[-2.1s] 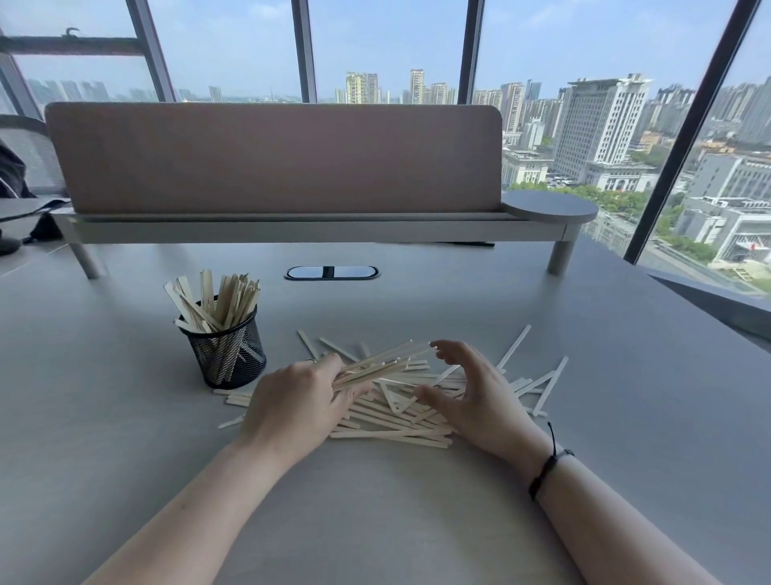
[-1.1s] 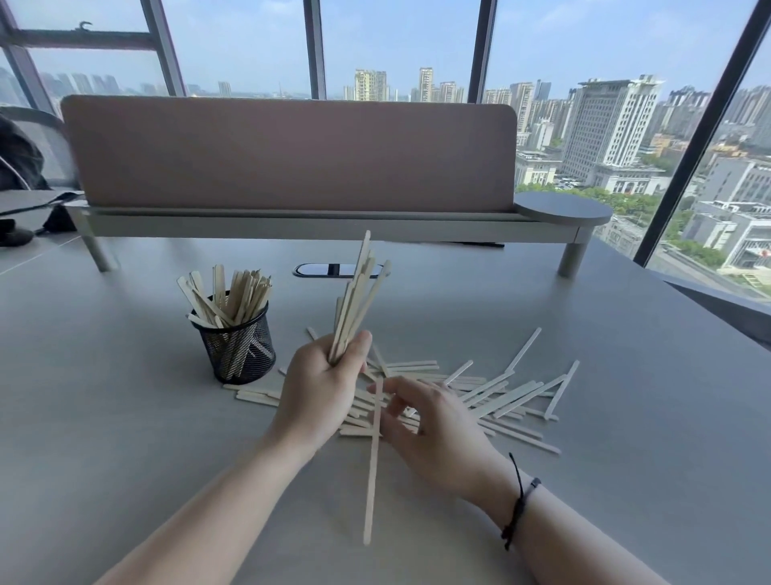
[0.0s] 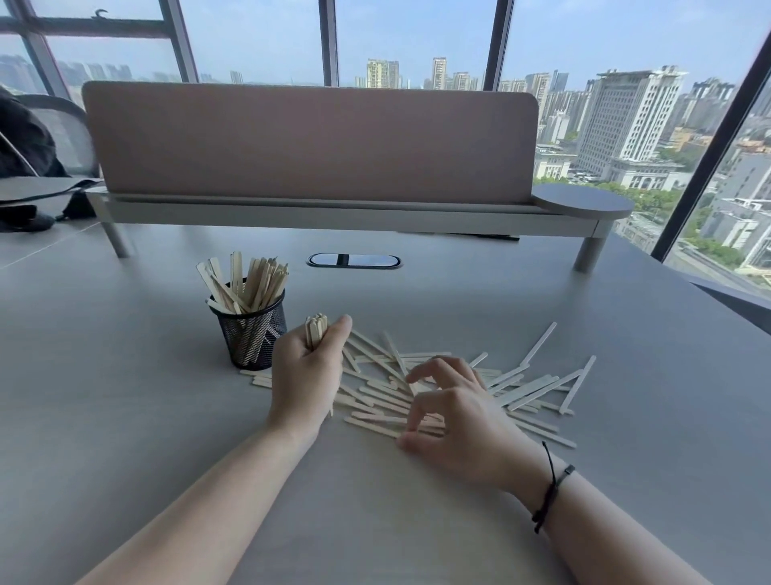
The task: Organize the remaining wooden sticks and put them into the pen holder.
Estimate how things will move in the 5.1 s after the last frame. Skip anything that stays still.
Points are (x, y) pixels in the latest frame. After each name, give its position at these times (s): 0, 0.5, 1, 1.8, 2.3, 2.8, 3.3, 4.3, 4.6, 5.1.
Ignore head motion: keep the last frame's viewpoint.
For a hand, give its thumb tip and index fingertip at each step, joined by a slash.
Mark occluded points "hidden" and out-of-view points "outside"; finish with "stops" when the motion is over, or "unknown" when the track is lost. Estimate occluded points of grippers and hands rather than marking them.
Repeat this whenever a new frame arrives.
bundle of wooden sticks: (316, 345) (295, 337) (293, 337) (300, 338) (302, 339) (293, 336) (293, 335) (272, 321) (307, 337) (328, 348)
bundle of wooden sticks: (416, 396) (405, 383) (398, 378) (404, 380) (401, 379) (397, 368) (392, 373) (389, 330) (445, 253) (417, 314)
left hand: (348, 320)/(320, 369) (324, 312)/(298, 359) (320, 310)/(292, 356) (329, 315)/(300, 359) (331, 313)/(299, 357) (322, 309)/(313, 343) (319, 308)/(336, 322) (294, 288)/(290, 275) (330, 303)/(342, 343) (355, 317)/(357, 361)
right hand: (396, 440)/(403, 427) (342, 410)/(387, 347) (360, 388)/(401, 371) (357, 385)/(407, 381) (360, 378)/(414, 389) (363, 370)/(420, 377) (360, 382)/(416, 381) (358, 328)/(409, 349) (408, 215)/(451, 271) (385, 289)/(415, 329)

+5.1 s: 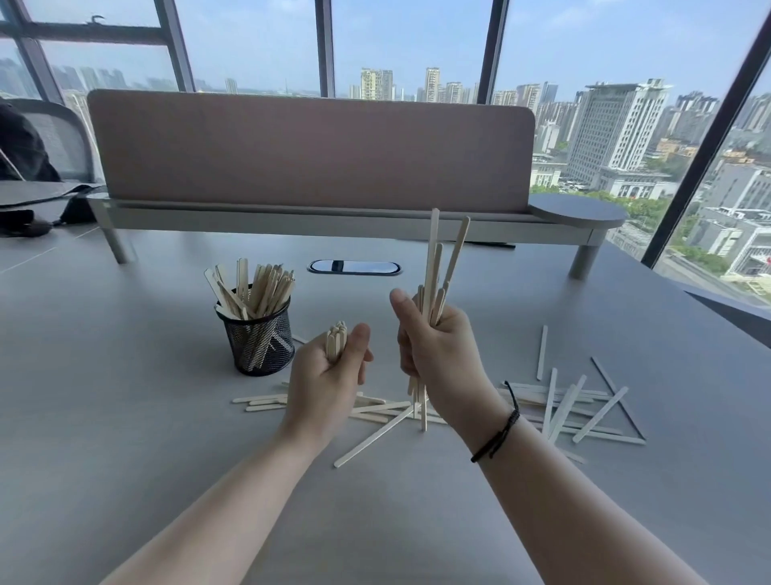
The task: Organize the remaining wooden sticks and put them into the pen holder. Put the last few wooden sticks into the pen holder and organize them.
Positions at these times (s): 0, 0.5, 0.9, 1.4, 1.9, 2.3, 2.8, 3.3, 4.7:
bundle of wooden sticks: (336, 353) (331, 355) (325, 360) (336, 362) (293, 329) (221, 244) (231, 280) hidden hidden
bundle of wooden sticks: (428, 320) (432, 365) (428, 375) (412, 383) (382, 358) (271, 248) (252, 281) hidden hidden
left hand: (363, 323)/(364, 366) (364, 328)/(346, 368) (363, 330)/(334, 370) (372, 329)/(352, 380) (325, 284)/(295, 338) (210, 166)/(227, 221) (227, 232)/(226, 233) (228, 245)/(253, 264) (389, 469)/(376, 359)
right hand: (393, 295)/(423, 335) (392, 334)/(421, 367) (389, 337)/(426, 371) (366, 348)/(381, 383) (356, 285)/(403, 331) (279, 182)/(297, 223) (261, 241)/(243, 233) (258, 249)/(258, 249) (466, 378)/(475, 348)

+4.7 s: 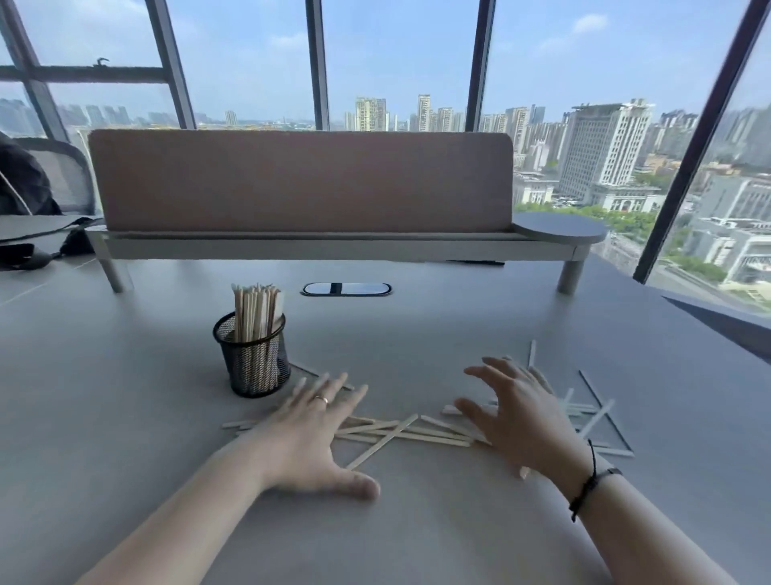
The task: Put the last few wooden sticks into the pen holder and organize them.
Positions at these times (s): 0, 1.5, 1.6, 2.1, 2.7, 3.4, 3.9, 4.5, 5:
bundle of wooden sticks: (349, 429) (397, 425) (396, 426) (389, 424) (358, 410) (356, 406) (362, 404) (342, 390) (321, 331)
bundle of wooden sticks: (566, 422) (482, 431) (477, 433) (468, 438) (451, 434) (449, 416) (443, 410) stops
left hand: (378, 491)/(367, 380) (405, 438)/(415, 410) (404, 438)/(418, 410) (422, 441)/(407, 373) (392, 408)/(372, 379) (367, 400)/(359, 398) (366, 398)/(373, 399) (356, 387)/(364, 385) (344, 327)/(333, 363)
right hand: (455, 396)/(463, 366) (458, 371)/(475, 352) (452, 375)/(463, 353) (434, 383)/(426, 370) (429, 472)/(438, 365) (434, 443)/(443, 392) (425, 432)/(440, 375) (424, 426)/(435, 386) (414, 422)/(436, 407)

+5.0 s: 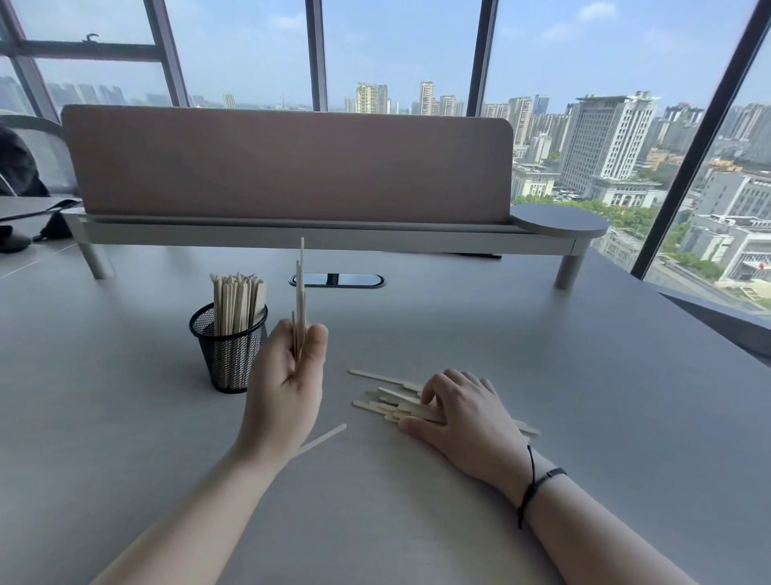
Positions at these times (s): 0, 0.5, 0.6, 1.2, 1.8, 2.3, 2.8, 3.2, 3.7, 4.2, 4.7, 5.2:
bundle of wooden sticks: (299, 326) (324, 374) (329, 376) (315, 367) (305, 364) (309, 371) (305, 374) (185, 280) (214, 306) hidden hidden hidden
bundle of wooden sticks: (424, 408) (419, 411) (419, 410) (421, 415) (429, 385) (409, 362) (391, 398) (285, 303) (230, 300) hidden hidden hidden
small bundle of wooden sticks: hidden hidden hidden hidden hidden hidden hidden hidden hidden hidden (409, 402) (386, 406)
small bundle of wooden sticks: hidden hidden hidden hidden hidden hidden hidden hidden hidden hidden (421, 429) (386, 426)
left hand: (322, 323)/(311, 361) (356, 354)/(320, 407) (361, 357)/(322, 407) (351, 351)/(310, 393) (337, 343)/(301, 389) (337, 345)/(312, 392) (336, 342)/(309, 386) (194, 216)/(165, 273) (212, 251)/(215, 276) (196, 250)/(222, 261) (334, 513)/(358, 396) (422, 443)/(391, 359)
right hand: (399, 422)/(423, 405) (390, 421)/(439, 418) (389, 422)/(439, 419) (390, 429)/(435, 417) (405, 384)/(452, 401) (370, 329)/(409, 380) (352, 354)/(393, 392) (261, 238)/(294, 281) (213, 233)/(221, 259) (235, 271)/(231, 255) (402, 399)/(413, 358) (390, 377)/(386, 395)

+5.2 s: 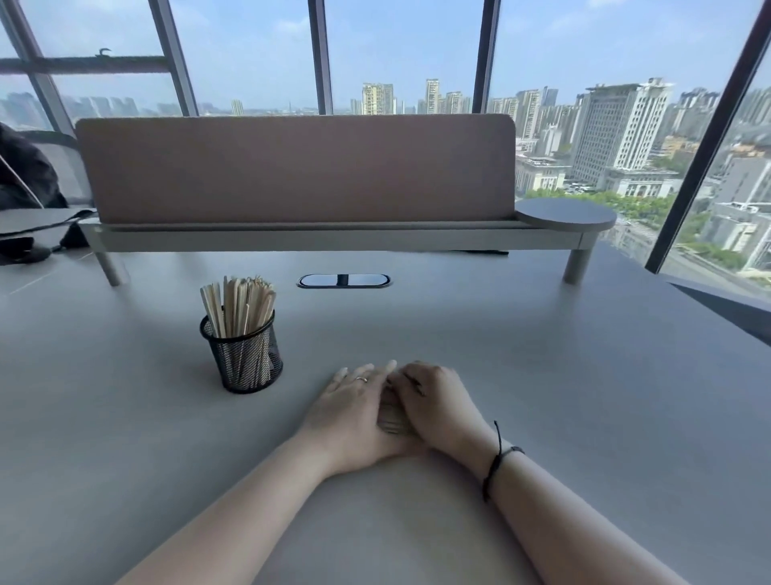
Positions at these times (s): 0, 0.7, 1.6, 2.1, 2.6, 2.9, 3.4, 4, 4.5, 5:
small bundle of wooden sticks: (393, 404) (396, 394) (395, 402) (398, 401) (378, 375) (317, 351) (301, 351) (307, 356) stops
left hand: (428, 440)/(396, 358) (423, 424)/(399, 361) (405, 408)/(409, 398) (398, 402)/(398, 405) (373, 379)/(372, 377) (333, 335)/(319, 372) (323, 330)/(296, 383) (336, 339)/(300, 386) stops
right hand: (395, 376)/(393, 394) (410, 342)/(396, 361) (430, 338)/(405, 352) (435, 338)/(405, 350) (428, 341)/(410, 350) (361, 459)/(367, 405) (390, 425)/(388, 411) (395, 424)/(395, 422) (400, 424)/(399, 423) (402, 424)/(402, 423)

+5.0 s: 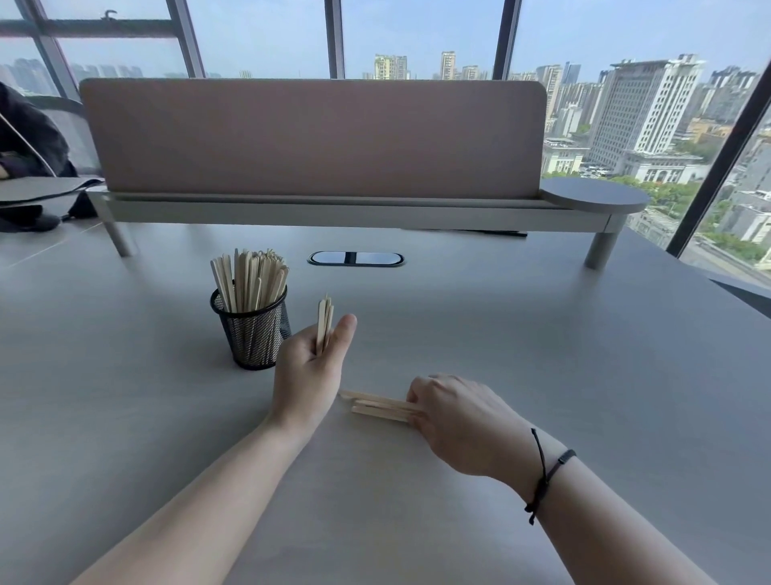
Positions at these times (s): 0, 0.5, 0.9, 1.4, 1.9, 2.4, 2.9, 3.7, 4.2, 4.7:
black mesh pen holder: (252, 330) (252, 330) (252, 330) (252, 330) (252, 330) (252, 330) (252, 330) (252, 330) (273, 342) (374, 373)
small bundle of wooden sticks: (323, 335) (310, 332) (345, 342) (343, 338) (335, 346) (323, 343) (196, 252) hidden hidden hidden
small bundle of wooden sticks: (407, 411) (417, 374) (406, 356) (398, 356) (412, 383) (382, 373) (257, 251) hidden hidden hidden
left hand: (354, 318)/(316, 366) (340, 310)/(309, 362) (382, 335)/(371, 357) (403, 343)/(391, 338) (370, 321)/(338, 370) (354, 299)/(322, 353) (149, 146)/(177, 226) (228, 243)/(256, 262) (213, 285)/(269, 288) (285, 381)/(327, 350)
right hand: (416, 407)/(416, 406) (418, 382)/(431, 388) (402, 365)/(391, 380) (361, 372)/(388, 406) (376, 334)/(408, 383) (355, 307)/(382, 364) (264, 179)/(280, 217) (252, 251)/(251, 272) (276, 334)/(322, 300) (339, 393)/(386, 331)

